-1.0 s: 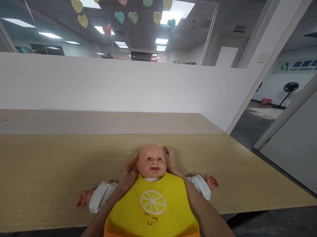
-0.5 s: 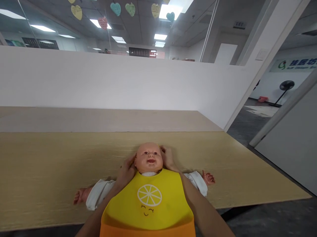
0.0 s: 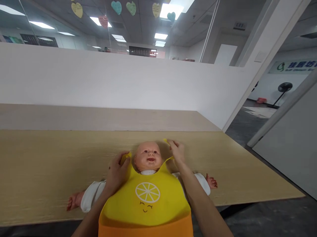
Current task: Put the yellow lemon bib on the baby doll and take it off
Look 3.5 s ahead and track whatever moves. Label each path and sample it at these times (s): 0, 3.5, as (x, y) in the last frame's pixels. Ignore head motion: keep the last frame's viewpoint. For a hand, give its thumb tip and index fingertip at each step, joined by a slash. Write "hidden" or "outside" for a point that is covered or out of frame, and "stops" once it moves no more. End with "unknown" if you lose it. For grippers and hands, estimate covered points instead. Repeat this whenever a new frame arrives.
yellow lemon bib: (147, 197) (221, 159)
baby doll in white pajamas: (148, 172) (151, 225)
left hand: (130, 157)/(130, 153) (113, 217)/(118, 208)
right hand: (167, 140)/(166, 141) (207, 185)/(205, 183)

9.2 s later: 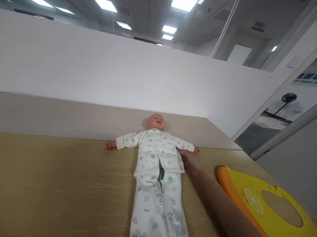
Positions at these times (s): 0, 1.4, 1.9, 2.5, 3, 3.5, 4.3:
baby doll in white pajamas: (157, 153) (156, 152) (157, 156) (159, 164) stops
right hand: (178, 150)/(174, 149) (113, 142)/(113, 140) (125, 195)/(119, 182) outside/(179, 221) outside/(180, 221) outside/(178, 223) outside/(176, 224)

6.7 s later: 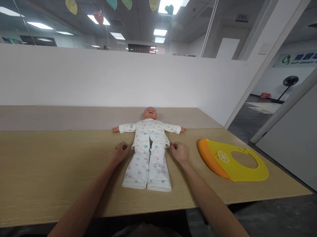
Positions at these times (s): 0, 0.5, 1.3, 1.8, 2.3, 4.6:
yellow lemon bib: (225, 158) (225, 158) (225, 158) (225, 158) (225, 158) (154, 145)
baby doll in white pajamas: (150, 138) (150, 138) (149, 130) stops
left hand: (128, 149)/(128, 150) (133, 148)/(132, 150) (138, 210)/(148, 197) (139, 209)/(148, 196) (152, 210)/(159, 192) (114, 129)/(126, 135)
right hand: (172, 148)/(170, 147) (169, 148)/(169, 144) (176, 165)/(173, 163) (176, 165)/(173, 164) (176, 165)/(173, 164) (174, 117)/(168, 113)

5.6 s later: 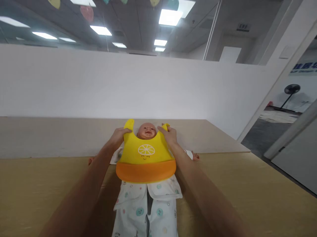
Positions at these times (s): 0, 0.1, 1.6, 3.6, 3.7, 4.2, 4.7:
yellow lemon bib: (146, 153) (145, 153) (149, 160) stops
left hand: (133, 132)/(131, 133) (132, 133)/(131, 134) (134, 136)/(139, 134) (138, 137)/(137, 129) (138, 138)/(137, 129) (136, 134)/(138, 132) unknown
right hand: (158, 128)/(159, 130) (159, 130)/(160, 131) (150, 134)/(148, 136) (150, 135)/(149, 135) unknown

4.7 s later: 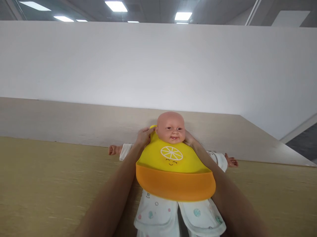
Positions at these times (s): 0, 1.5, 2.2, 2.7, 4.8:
right hand: (173, 130)/(169, 130) (176, 129)/(175, 131) stops

